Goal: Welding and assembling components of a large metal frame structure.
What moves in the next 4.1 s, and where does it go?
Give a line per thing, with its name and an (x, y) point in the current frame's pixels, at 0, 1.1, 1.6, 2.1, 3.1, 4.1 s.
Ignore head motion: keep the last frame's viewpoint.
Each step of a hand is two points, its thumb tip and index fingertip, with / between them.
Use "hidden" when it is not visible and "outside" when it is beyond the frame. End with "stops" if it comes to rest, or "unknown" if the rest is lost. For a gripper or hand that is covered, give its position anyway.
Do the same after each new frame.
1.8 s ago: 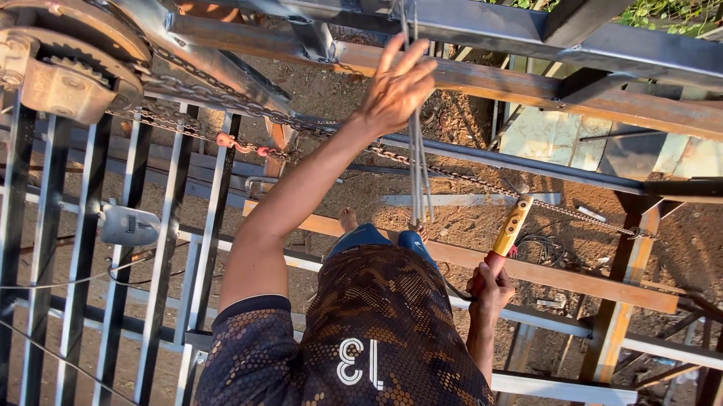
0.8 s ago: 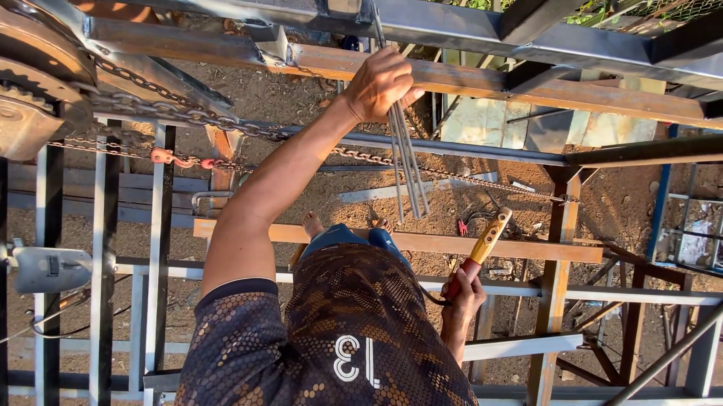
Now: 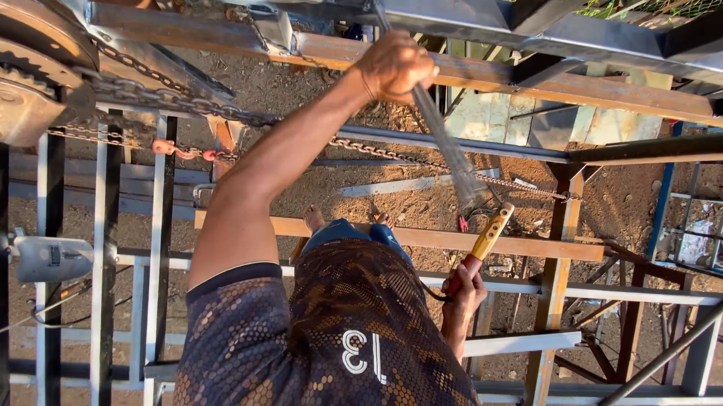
bundle of gray welding rods: (427, 111) (304, 225) (173, 165) (223, 108) (229, 121) (231, 118)
yellow and red electrode holder: (480, 249) (482, 228) (433, 114) (407, 77) (393, 67) (406, 70)
left hand: (437, 90)/(415, 98) (348, 134)/(336, 141) (203, 106)/(208, 112) (216, 73)/(207, 93) stops
right hand: (462, 270)/(461, 266) (465, 252)/(464, 247) (426, 172)/(446, 146) (401, 132)/(421, 103) (386, 119)/(405, 90) (390, 123)/(415, 97)

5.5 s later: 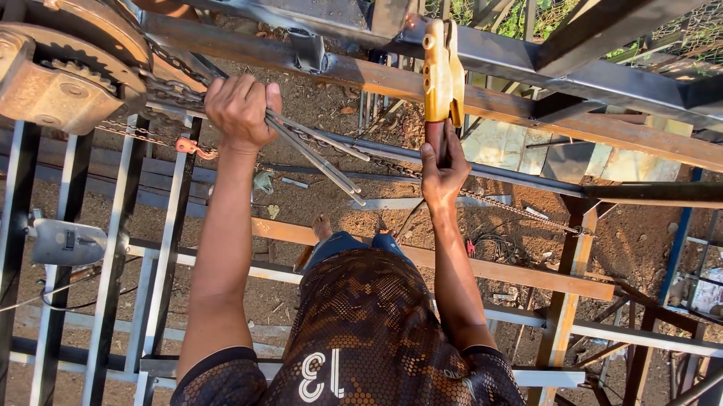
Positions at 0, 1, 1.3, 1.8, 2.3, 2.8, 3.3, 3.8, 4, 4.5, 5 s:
right hand: (428, 144)/(452, 122) (427, 142)/(449, 118) (422, 140)/(442, 115) (421, 142)/(443, 118) (417, 143)/(439, 119) (425, 145)/(448, 121) (417, 142)/(439, 118) (425, 141)/(447, 116) (422, 139)/(442, 114) stops

